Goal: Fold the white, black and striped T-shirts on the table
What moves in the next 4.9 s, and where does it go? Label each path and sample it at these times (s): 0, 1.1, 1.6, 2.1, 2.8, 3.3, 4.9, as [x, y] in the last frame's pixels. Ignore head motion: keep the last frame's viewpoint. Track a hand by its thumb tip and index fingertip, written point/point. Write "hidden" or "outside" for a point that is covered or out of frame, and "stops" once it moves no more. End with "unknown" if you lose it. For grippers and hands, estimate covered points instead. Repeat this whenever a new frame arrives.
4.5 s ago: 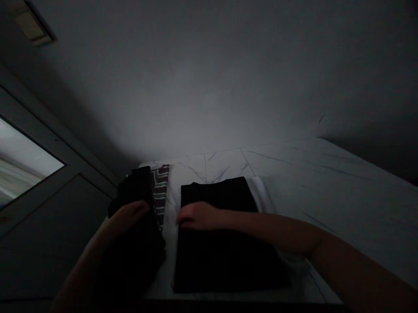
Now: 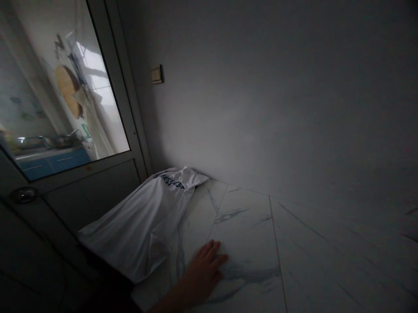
white T-shirt with dark lettering: [149, 222] [146, 214] [154, 200] [151, 208] [211, 289] [215, 290] [240, 263]
left hand: [216, 277]/[227, 259] [195, 178]/[190, 184] [189, 181]/[190, 184] [198, 222]/[196, 222] [225, 229]/[228, 219] [224, 226]/[221, 221] [223, 192]/[219, 193]

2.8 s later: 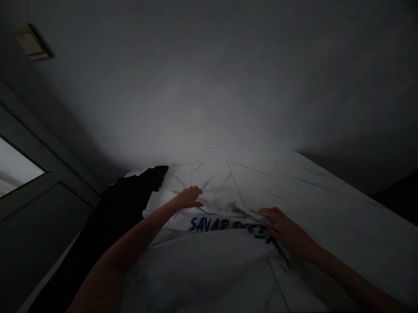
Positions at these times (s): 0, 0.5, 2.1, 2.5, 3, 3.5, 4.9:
white T-shirt with dark lettering: [206, 256] [209, 255] [221, 222] [217, 208] [218, 211] [218, 210] [214, 204]
left hand: [201, 203]/[201, 195] [200, 202]/[196, 199] [190, 174]/[187, 177] [188, 167]/[184, 170] [190, 165]/[186, 166] [194, 165]/[196, 163] [267, 189]/[267, 177]
right hand: [264, 224]/[257, 214] [253, 204]/[252, 206] [245, 170]/[247, 172] [236, 160]/[237, 161] [244, 158]/[243, 159] [253, 170]/[259, 164] [261, 160]/[259, 157]

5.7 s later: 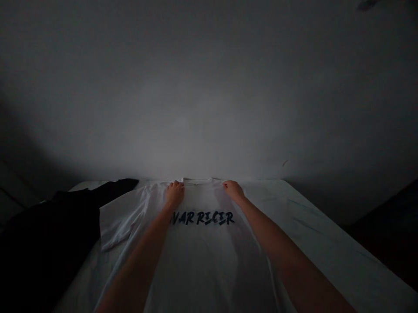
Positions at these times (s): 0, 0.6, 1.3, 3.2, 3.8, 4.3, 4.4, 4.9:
white T-shirt with dark lettering: [199, 245] [200, 254] [193, 269] [195, 260] [195, 260] [195, 260] [195, 260] [192, 249]
right hand: [226, 185]/[224, 188] [212, 189]/[217, 183] [285, 306]/[279, 277] outside outside/[282, 282] [194, 205]/[192, 197] [205, 202]/[202, 194] [165, 201]/[165, 194]

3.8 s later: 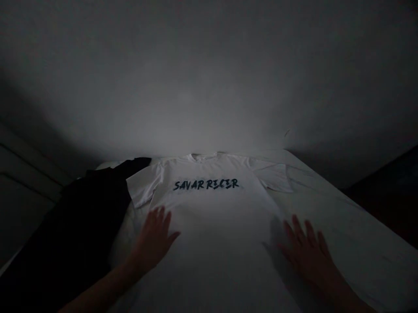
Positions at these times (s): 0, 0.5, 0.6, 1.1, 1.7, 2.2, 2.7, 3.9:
white T-shirt with dark lettering: [212, 219] [212, 219] [212, 219] [203, 209] [207, 210] stops
left hand: [179, 229]/[174, 211] [174, 185]/[173, 175] [167, 184]/[168, 175] [138, 179]/[134, 177] [159, 169]/[161, 165] [171, 171]/[165, 167] [178, 173]/[176, 165] [169, 184]/[164, 176]
right hand: [276, 243]/[274, 220] [202, 174]/[199, 168] [211, 172]/[208, 166] [177, 172]/[175, 167] [156, 184]/[158, 171] [252, 166]/[253, 160] [270, 177]/[270, 170] [163, 170]/[160, 166]

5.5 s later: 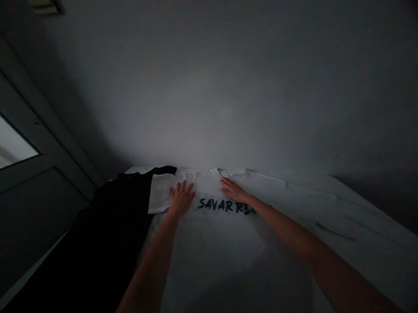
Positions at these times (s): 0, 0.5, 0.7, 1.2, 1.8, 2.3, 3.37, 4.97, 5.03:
white T-shirt with dark lettering: [232, 239] [232, 239] [231, 238] [233, 237] [241, 254] [241, 254] [241, 254] [249, 258] [249, 259]
left hand: [193, 191]/[191, 182] [202, 187]/[200, 180] [198, 176]/[196, 176] [197, 169]/[196, 170] [208, 217]/[207, 204] [196, 262]/[190, 237] [194, 300]/[187, 260] outside/[220, 301] outside/[223, 301]
right hand: [224, 187]/[220, 180] [310, 199]/[307, 190] [320, 191]/[319, 186] [323, 191]/[325, 193] [321, 215]/[319, 207] [292, 264]/[289, 240] outside/[304, 280] unknown

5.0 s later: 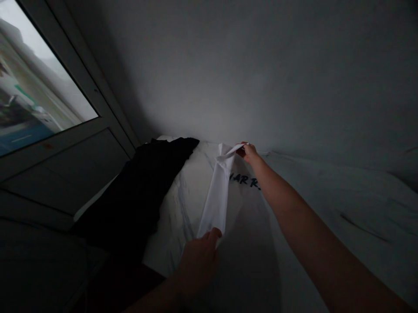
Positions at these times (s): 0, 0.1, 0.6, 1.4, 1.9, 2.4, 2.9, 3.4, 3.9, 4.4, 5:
white T-shirt with dark lettering: [251, 222] [252, 224] [253, 219] [249, 211] [251, 209] [249, 207] [249, 207] [253, 210] [253, 210] [251, 208] [253, 213]
left hand: [211, 252]/[220, 238] [214, 252]/[222, 239] [227, 223]/[230, 219] [226, 150]/[229, 149] [232, 155]/[235, 152] [232, 156]/[233, 149] [235, 158]/[236, 151] [236, 157]/[234, 149] [236, 158]/[238, 151] [239, 162]/[238, 151] [235, 157]/[237, 150]

